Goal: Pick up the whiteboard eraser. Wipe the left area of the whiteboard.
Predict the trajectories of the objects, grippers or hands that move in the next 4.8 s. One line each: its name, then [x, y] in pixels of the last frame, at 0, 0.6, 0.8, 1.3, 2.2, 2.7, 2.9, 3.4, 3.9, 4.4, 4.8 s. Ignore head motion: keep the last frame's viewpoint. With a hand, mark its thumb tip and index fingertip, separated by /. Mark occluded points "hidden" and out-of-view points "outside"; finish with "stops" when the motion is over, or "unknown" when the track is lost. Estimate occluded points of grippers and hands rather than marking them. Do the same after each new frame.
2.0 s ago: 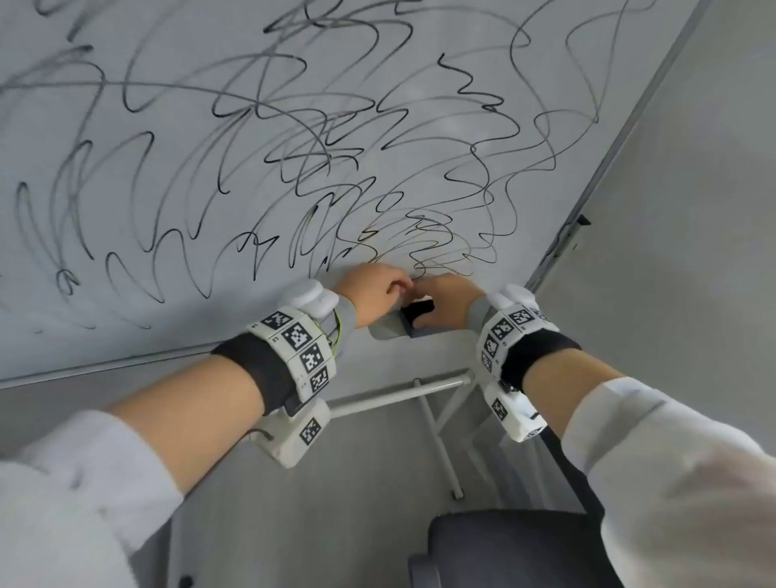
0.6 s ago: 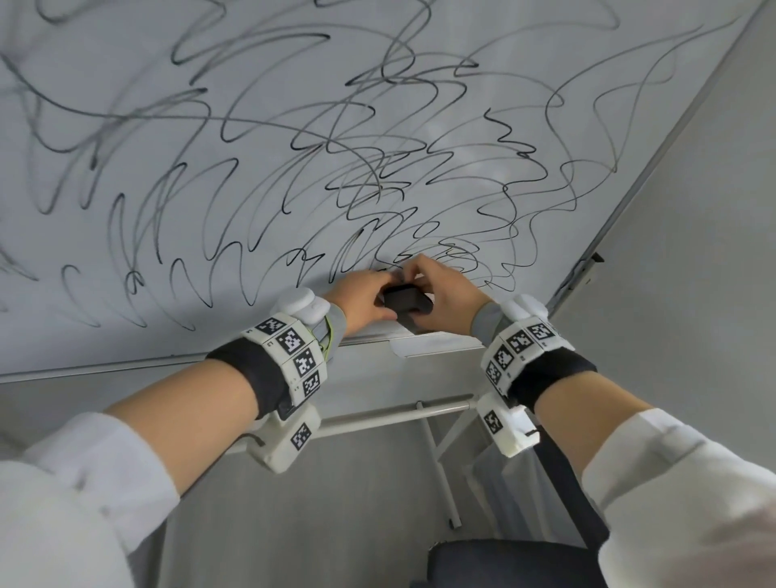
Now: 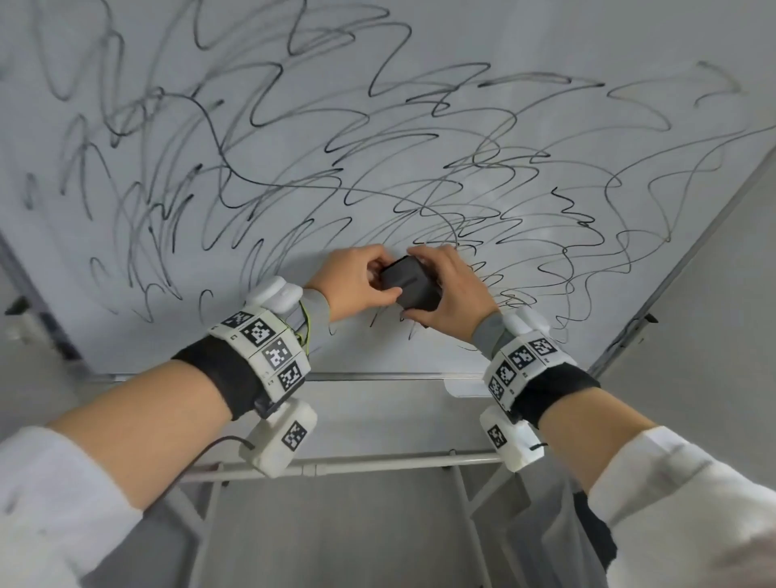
dark gray whiteboard eraser: [411, 282] [250, 185] [200, 150] [48, 35] outside [30, 84] [34, 43] [99, 23] [152, 65] [186, 50] [183, 59]
left hand: [398, 291]/[395, 271] [200, 168]/[213, 164] [98, 121]/[116, 111] outside outside outside outside [6, 18]/outside [46, 16]/outside [80, 15]/outside [97, 14]/outside
right hand: [402, 317]/[408, 250] [248, 218]/[249, 149] [201, 188]/[201, 109] [51, 78]/outside [10, 65]/outside [59, 118]/outside [67, 88]/outside [120, 63]/outside [171, 102]/[132, 28] [197, 86]/[169, 10] [194, 92]/[171, 32]

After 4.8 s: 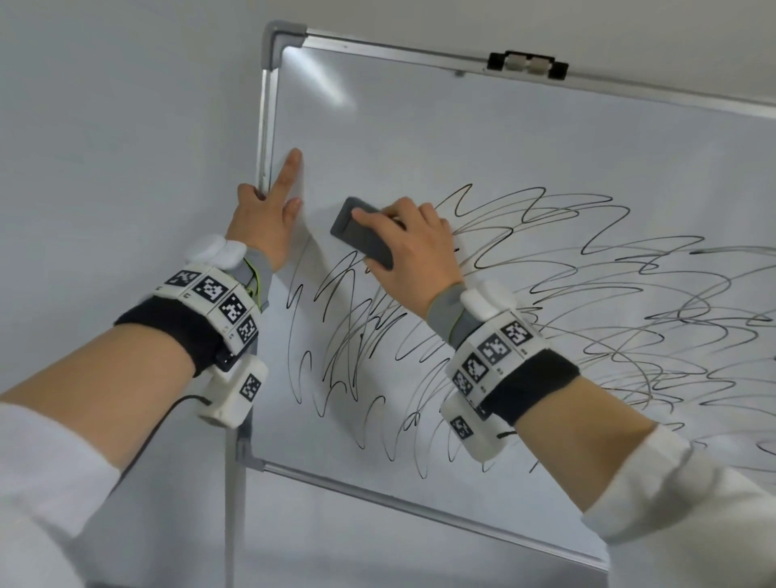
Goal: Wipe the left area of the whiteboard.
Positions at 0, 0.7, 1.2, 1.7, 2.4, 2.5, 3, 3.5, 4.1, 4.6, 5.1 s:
dark gray whiteboard eraser: [369, 233] [346, 253] [332, 219] [314, 258] [313, 337] [312, 343] [304, 350] [306, 364] [327, 395] [350, 411] [360, 286]
left hand: [296, 193]/[291, 148] [296, 196]/[307, 150] [294, 190]/[310, 151] [286, 193]/[309, 146] [297, 204]/[323, 164] [300, 211]/[321, 172] [305, 234]/[315, 199] [307, 244]/[316, 214] [309, 256]/[316, 219] [308, 265]/[319, 229] [299, 266]/[319, 228]
right hand: [371, 260]/[365, 212] [350, 279]/[340, 237] [335, 247]/[327, 205] [324, 279]/[304, 244] [324, 355]/[301, 326] [324, 361]/[299, 333] [323, 365]/[292, 346] [332, 388]/[297, 371] [353, 403]/[316, 396] [372, 415]/[336, 405] [363, 302]/[349, 273]

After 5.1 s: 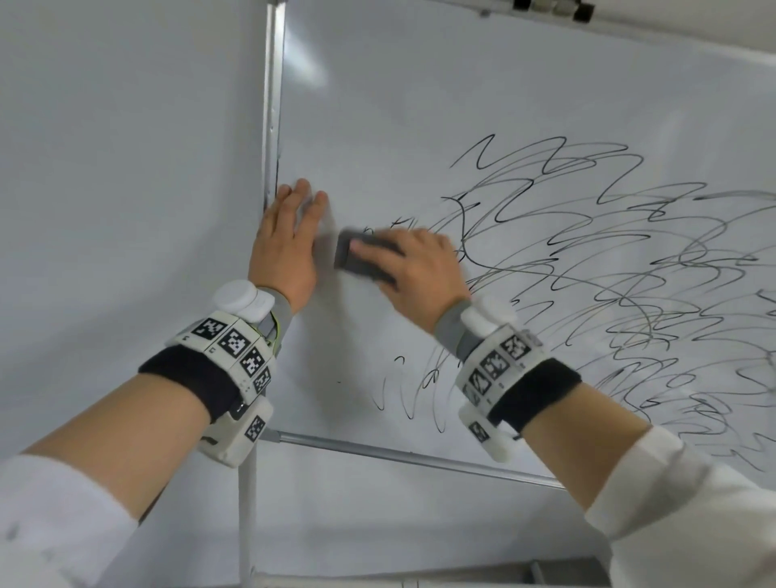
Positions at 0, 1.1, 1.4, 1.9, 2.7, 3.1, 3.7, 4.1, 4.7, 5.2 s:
dark gray whiteboard eraser: [371, 256] [388, 260] [371, 336] [355, 348] [366, 394] [393, 395] [386, 401] [398, 366] [437, 278] [440, 230]
left hand: [296, 238]/[315, 192] [322, 283]/[327, 243] [320, 295]/[330, 256] [307, 310]/[332, 267] [320, 318]/[334, 281] [362, 312]/[362, 267] [362, 310]/[362, 268] [360, 314]/[365, 271] [387, 296]/[372, 248] [381, 257]/[375, 251]
right hand: [376, 273]/[358, 242] [398, 286]/[392, 254] [387, 359]/[369, 331] [372, 371]/[352, 345] [386, 412]/[358, 392] [411, 411]/[386, 391] [406, 410]/[379, 398] [420, 379]/[394, 360] [452, 303]/[440, 270] [454, 261]/[445, 221]

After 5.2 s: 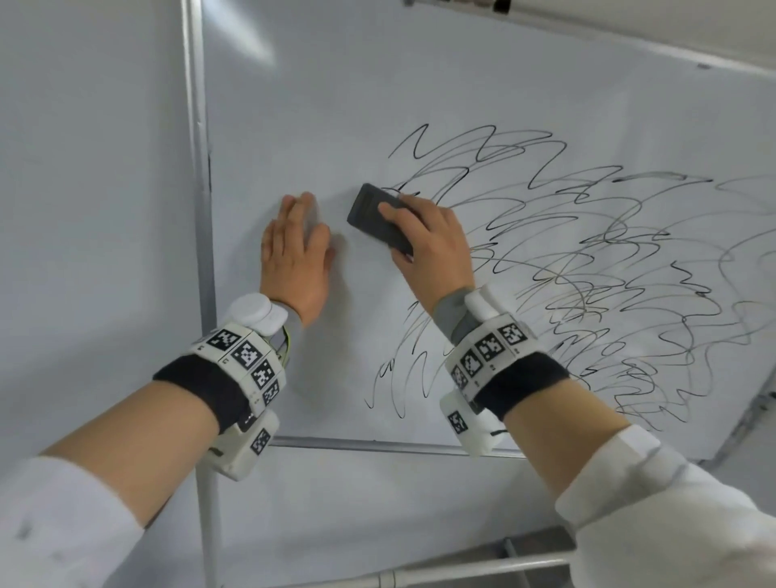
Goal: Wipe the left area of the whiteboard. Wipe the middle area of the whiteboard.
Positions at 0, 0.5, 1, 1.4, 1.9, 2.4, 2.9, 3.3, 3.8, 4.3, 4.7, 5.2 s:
dark gray whiteboard eraser: [384, 219] [387, 198] [390, 167] [432, 157] [462, 172] [479, 162] [451, 182] [427, 251] [417, 304] [410, 304] [404, 332] [397, 356]
left hand: [327, 249]/[321, 244] [324, 244]/[325, 182] [346, 220]/[329, 179] [367, 215]/[359, 160] [392, 208]/[362, 162] [391, 207]/[362, 161] [387, 213]/[365, 171] [382, 238]/[366, 205] [374, 266]/[368, 223] [372, 276]/[367, 229] [366, 292]/[366, 244] [358, 317]/[362, 271]
right hand: [401, 249]/[388, 210] [394, 234]/[388, 186] [399, 208]/[392, 157] [440, 196]/[437, 146] [470, 206]/[473, 160] [478, 197]/[488, 150] [459, 217]/[457, 174] [443, 275]/[431, 240] [430, 321]/[413, 292] [426, 325]/[409, 298] [425, 342]/[398, 328] [417, 360]/[393, 351]

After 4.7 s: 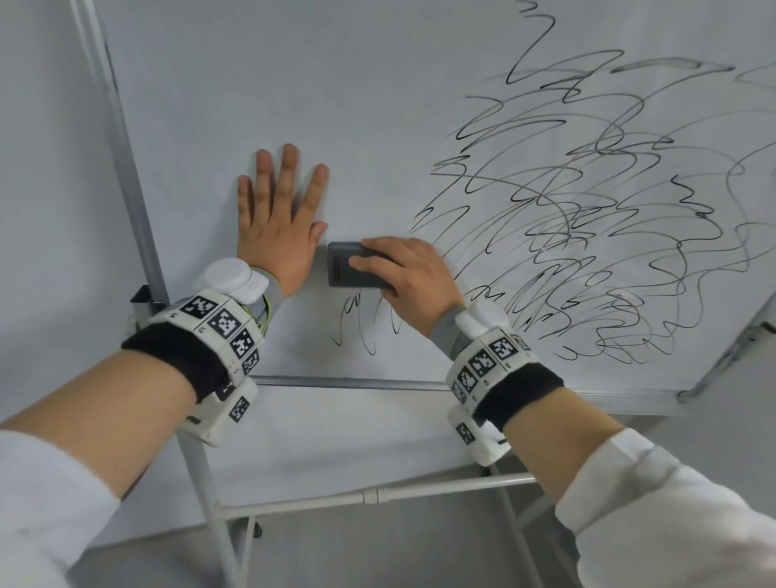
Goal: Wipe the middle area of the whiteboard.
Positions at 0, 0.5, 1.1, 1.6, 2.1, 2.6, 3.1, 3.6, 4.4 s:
dark gray whiteboard eraser: [363, 265] [358, 292] [356, 345] [357, 354] [375, 357] [389, 353] [394, 335] [407, 314] [430, 318]
left hand: [321, 221]/[316, 164] [315, 250]/[314, 196] [314, 258]/[317, 207] [313, 261]/[321, 211] [305, 264]/[338, 218] [317, 270]/[342, 221] [324, 271]/[345, 224] [353, 267]/[345, 231] [369, 256]/[368, 217]
right hand: [386, 275]/[357, 261] [381, 295]/[353, 286] [375, 343]/[348, 343] [379, 359]/[349, 356] [400, 357]/[369, 355] [409, 351]/[384, 351] [416, 336]/[389, 331] [430, 321]/[404, 308] [448, 321]/[428, 311]

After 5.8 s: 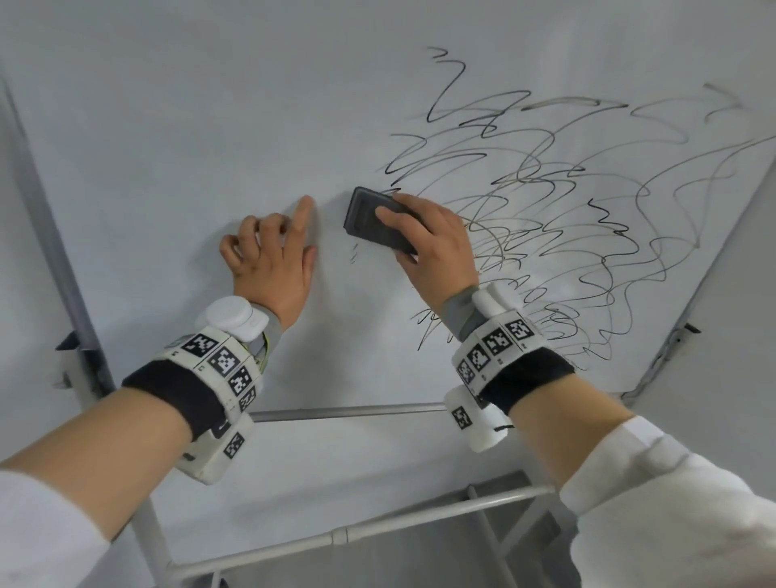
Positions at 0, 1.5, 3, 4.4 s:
dark gray whiteboard eraser: [382, 221] [406, 143] [467, 102] [421, 145]
left hand: [308, 247]/[299, 205] [349, 216]/[322, 158] [376, 186]/[359, 125] [354, 180]/[359, 114]
right hand: [403, 246]/[385, 209] [416, 187]/[411, 130] [480, 146]/[478, 90] [438, 179]/[428, 133]

